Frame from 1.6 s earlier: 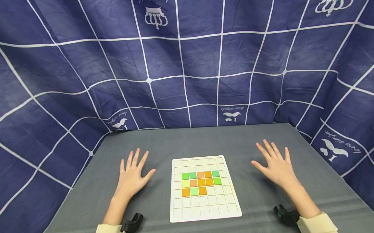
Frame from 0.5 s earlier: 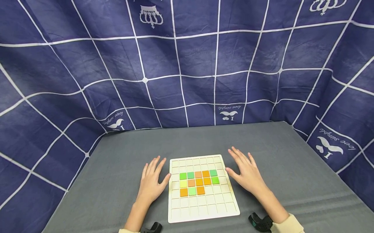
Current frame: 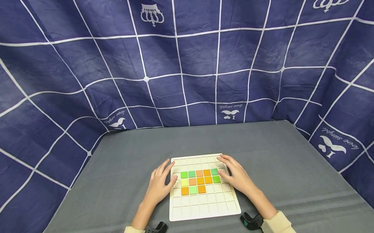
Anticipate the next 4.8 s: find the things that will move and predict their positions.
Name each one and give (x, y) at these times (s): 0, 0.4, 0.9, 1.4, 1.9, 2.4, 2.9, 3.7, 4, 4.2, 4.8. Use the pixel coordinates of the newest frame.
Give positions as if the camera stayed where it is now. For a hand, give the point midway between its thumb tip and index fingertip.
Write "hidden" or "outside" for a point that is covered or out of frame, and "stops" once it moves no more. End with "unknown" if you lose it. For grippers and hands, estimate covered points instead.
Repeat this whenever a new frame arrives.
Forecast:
left hand: (173, 171) (176, 175) (177, 178) stops
right hand: (216, 167) (213, 172) (214, 173) stops

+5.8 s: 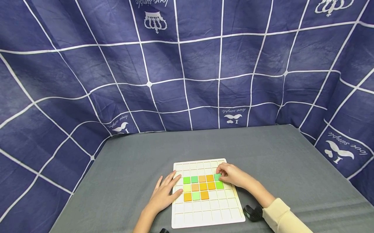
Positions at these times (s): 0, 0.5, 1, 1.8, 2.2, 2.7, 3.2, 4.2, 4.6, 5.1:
mint green square tile: (217, 177) (219, 176) (234, 169) (247, 165) stops
right hand: (217, 179) (218, 176) (233, 167) (247, 163) (246, 163) (247, 161) (243, 165) (211, 177) (207, 183) (207, 182)

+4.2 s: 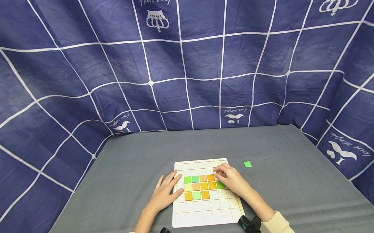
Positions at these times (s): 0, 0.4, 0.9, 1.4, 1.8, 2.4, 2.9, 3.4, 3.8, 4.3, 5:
orange square tile: (211, 177) (211, 177) (211, 177) (211, 177) (211, 177) (211, 177) (210, 178) (211, 178) (213, 177) (225, 172) (254, 161)
right hand: (212, 177) (208, 182) (208, 182) (208, 180) (209, 181) (208, 180) (208, 181) (209, 180) (211, 178) (223, 172) (254, 160)

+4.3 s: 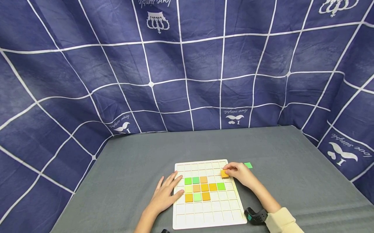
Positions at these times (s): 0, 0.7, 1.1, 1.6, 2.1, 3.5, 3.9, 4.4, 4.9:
orange square tile: (225, 173) (255, 162) stops
right hand: (223, 173) (254, 162) (257, 161) (257, 163) (255, 162) (208, 179) (203, 183) stops

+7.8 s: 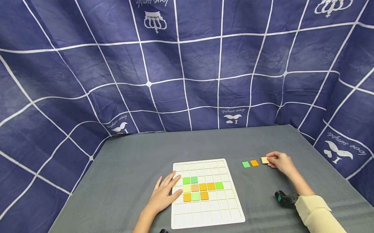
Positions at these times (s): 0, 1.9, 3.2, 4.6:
right hand: (267, 160) (262, 159) (204, 176) (191, 182)

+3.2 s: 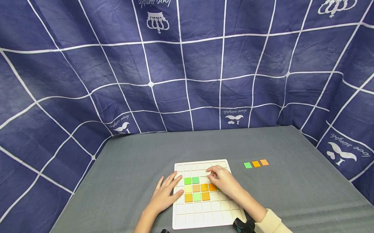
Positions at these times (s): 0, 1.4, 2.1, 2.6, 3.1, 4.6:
mint green square tile: (195, 180) (195, 180) (195, 181) (196, 180) (209, 176) (274, 161)
right hand: (205, 177) (193, 183) (193, 182) (194, 180) (207, 175) (277, 160)

